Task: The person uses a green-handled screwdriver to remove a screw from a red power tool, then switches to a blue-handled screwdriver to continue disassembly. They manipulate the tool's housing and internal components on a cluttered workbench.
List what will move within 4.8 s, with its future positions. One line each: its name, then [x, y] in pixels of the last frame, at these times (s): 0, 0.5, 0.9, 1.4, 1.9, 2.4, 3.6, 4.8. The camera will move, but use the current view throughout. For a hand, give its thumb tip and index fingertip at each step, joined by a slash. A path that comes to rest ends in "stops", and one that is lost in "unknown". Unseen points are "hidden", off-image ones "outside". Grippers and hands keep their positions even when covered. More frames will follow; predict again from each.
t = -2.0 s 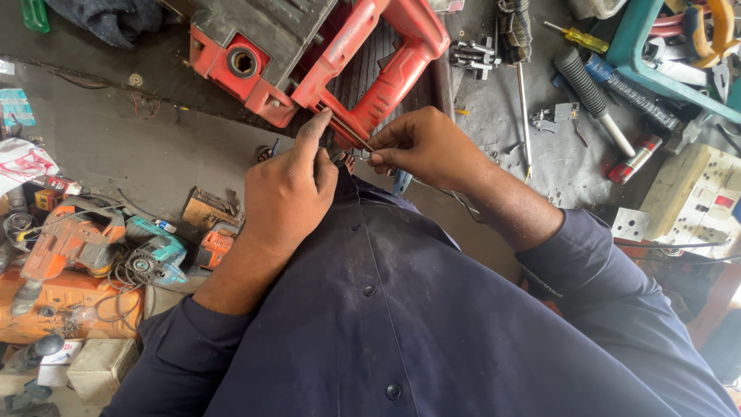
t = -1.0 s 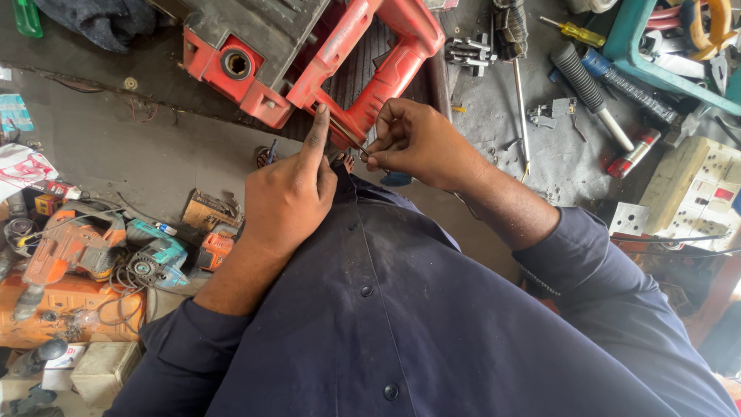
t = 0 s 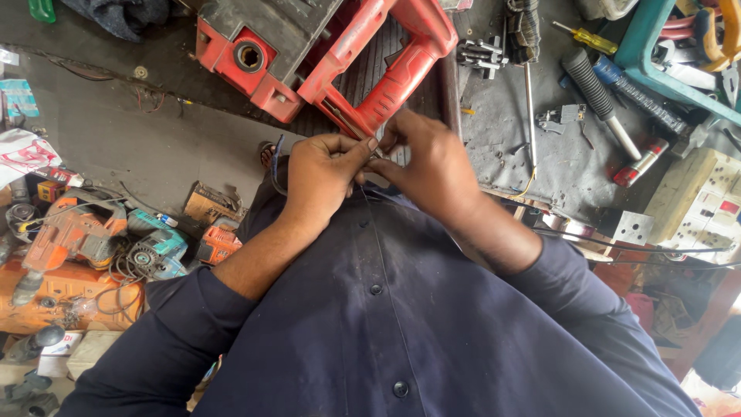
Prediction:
blue-handled T-shaped screwdriver: [375, 148] [379, 156] [378, 158] [379, 160] [382, 163] [382, 157] [369, 141] [451, 150]
left hand: [374, 140]/[369, 163] [372, 143]/[370, 170] [375, 139]/[369, 169] [372, 145]/[376, 169] [373, 146]/[376, 166] [349, 143]/[344, 150] [342, 124]/[333, 121] [445, 85]/[441, 72]
right hand: [370, 167]/[389, 145] [388, 168]/[393, 170] [379, 177]/[390, 176] [388, 174]/[386, 177] [378, 179]/[397, 175] [382, 172]/[391, 175] [370, 159]/[388, 153] [446, 159]/[444, 148]

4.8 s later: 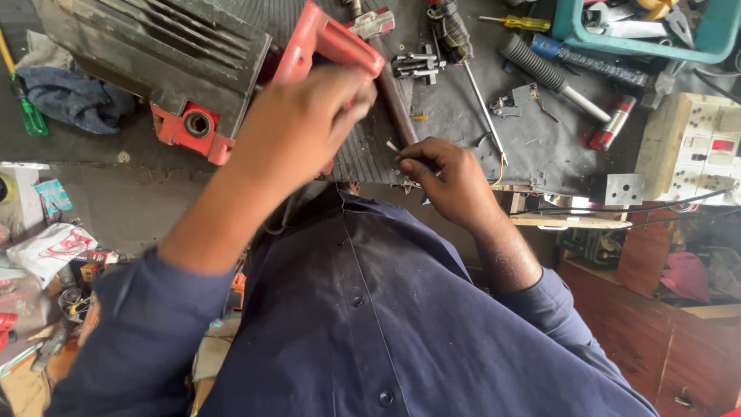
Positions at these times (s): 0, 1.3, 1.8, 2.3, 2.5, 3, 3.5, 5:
red and grey power tool: [214, 75] [367, 125] [190, 51] [163, 49] [161, 44] [202, 55] [188, 53] [259, 116]
blue-handled T-shaped screwdriver: [405, 156] hidden [131, 102] [37, 99] [58, 94] [72, 84] [77, 110] hidden
right hand: [402, 165]/[400, 156] [327, 189]/[330, 165] [270, 180]/[284, 131] [287, 163]/[282, 127] [299, 152]/[311, 135] [319, 115]/[326, 106] [289, 90]/[317, 74] [289, 195]/[281, 185]

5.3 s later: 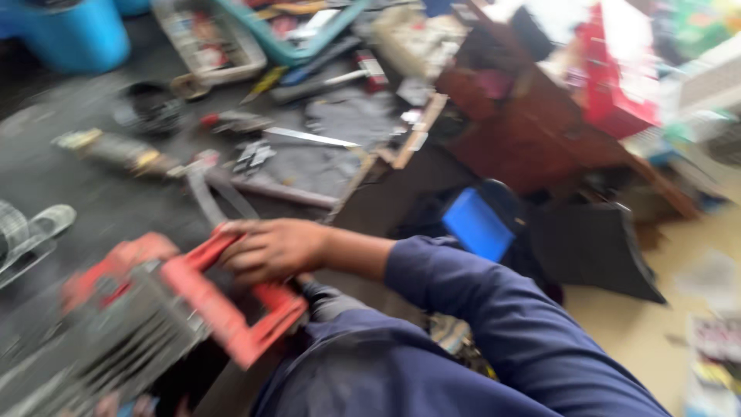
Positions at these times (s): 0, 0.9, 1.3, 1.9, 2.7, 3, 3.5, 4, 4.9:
red and grey power tool: [150, 313] [127, 328] stops
blue-handled T-shaped screwdriver: hidden outside [170, 311] [175, 314] outside [241, 248] [288, 133] [265, 124] [265, 124]
long screwdriver with taped red-capped handle: [272, 131] [272, 131] [272, 131] [272, 131] [272, 131] [272, 131] [272, 131] [230, 70] [212, 135]
right hand: [264, 281]/[242, 279] [311, 255]/[293, 249] [292, 221]/[279, 214] [299, 177]/[290, 171] [289, 295]/[263, 281] [295, 227]/[260, 237] [293, 132]/[279, 120] [235, 91]/[221, 61] [211, 93]/[175, 132]

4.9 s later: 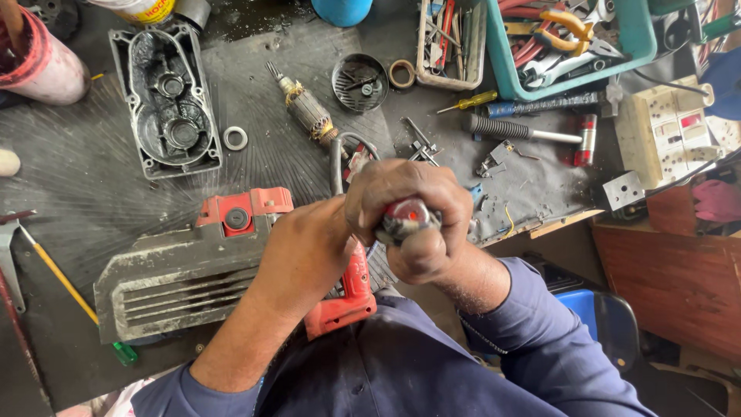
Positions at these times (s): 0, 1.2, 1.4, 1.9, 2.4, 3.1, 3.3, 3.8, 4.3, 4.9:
red and grey power tool: [226, 272] [238, 278] [239, 276] [239, 278] [238, 277] [231, 289] [228, 292] [222, 303] [223, 295] [230, 286]
long screwdriver with taped red-capped handle: [399, 220] [406, 220] [411, 226] [414, 229] [392, 229] [475, 210] [469, 204] [468, 203] [457, 245] [464, 276]
left hand: [353, 232]/[357, 216] [374, 324]/[380, 301] [372, 324]/[377, 308] [362, 326]/[366, 311] [359, 324]/[365, 304] [350, 317]/[358, 283] [348, 324]/[356, 290] [351, 324]/[356, 297] [356, 318]/[369, 281] [357, 313]/[370, 279]
right hand: [437, 253]/[371, 212] [442, 233]/[416, 211] [458, 236]/[417, 225] [484, 235]/[426, 229] [431, 252]/[412, 214] [663, 196]/[563, 195] [644, 181]/[556, 183] [618, 154]/[544, 174] [573, 191]/[524, 220] [602, 263]/[537, 280]

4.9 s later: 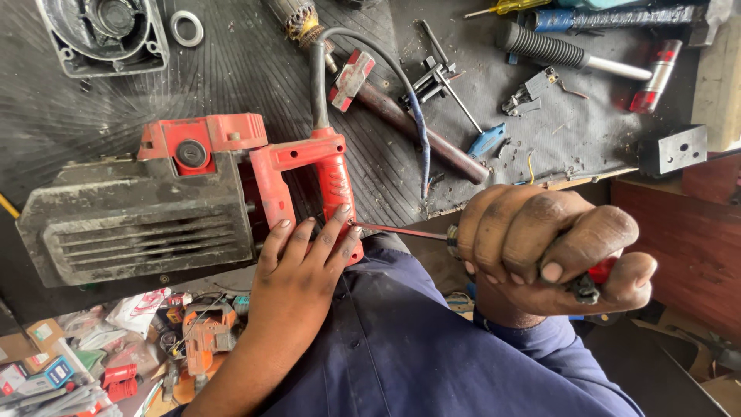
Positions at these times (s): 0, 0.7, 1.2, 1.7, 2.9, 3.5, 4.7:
red and grey power tool: [191, 214] [191, 225] [184, 236] [244, 176] [155, 283] [156, 239] [169, 247]
long screwdriver with taped red-capped handle: [461, 240] [412, 310] [412, 365] [436, 363] [377, 389] [368, 329] [396, 348]
left hand: [331, 263]/[349, 226] [336, 267]/[346, 228] [332, 271]/[345, 237] [325, 255]/[348, 208] [332, 288]/[333, 253] [301, 289]/[298, 215] [306, 284]/[289, 241]
right hand: [661, 261]/[557, 271] [519, 407]/[459, 341] outside/[445, 338] [445, 403]/[425, 323] [448, 404]/[411, 360] [470, 413]/[437, 336] [522, 413]/[477, 386]

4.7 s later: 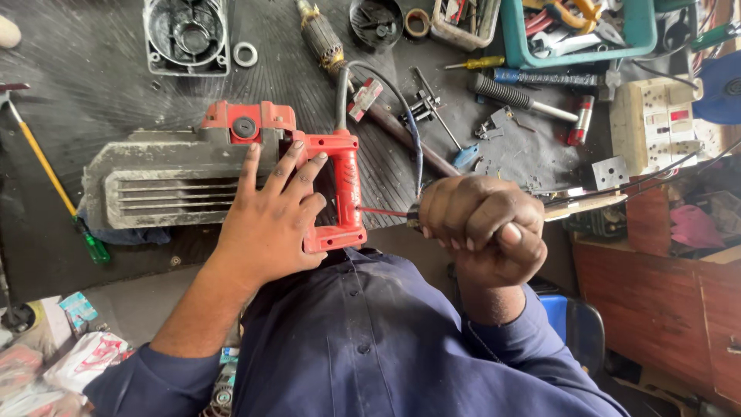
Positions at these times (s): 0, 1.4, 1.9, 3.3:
red and grey power tool: [226, 183] [238, 172] [237, 172] [393, 193]
long screwdriver with taped red-capped handle: [419, 217] [434, 249] [426, 259] hidden
left hand: [321, 251]/[312, 206] [317, 255]/[319, 195] [316, 256]/[320, 196] [502, 328]/[524, 305]
right hand: [510, 230]/[477, 249] [481, 244]/[433, 252] [475, 252]/[430, 257] [370, 245]/[359, 211]

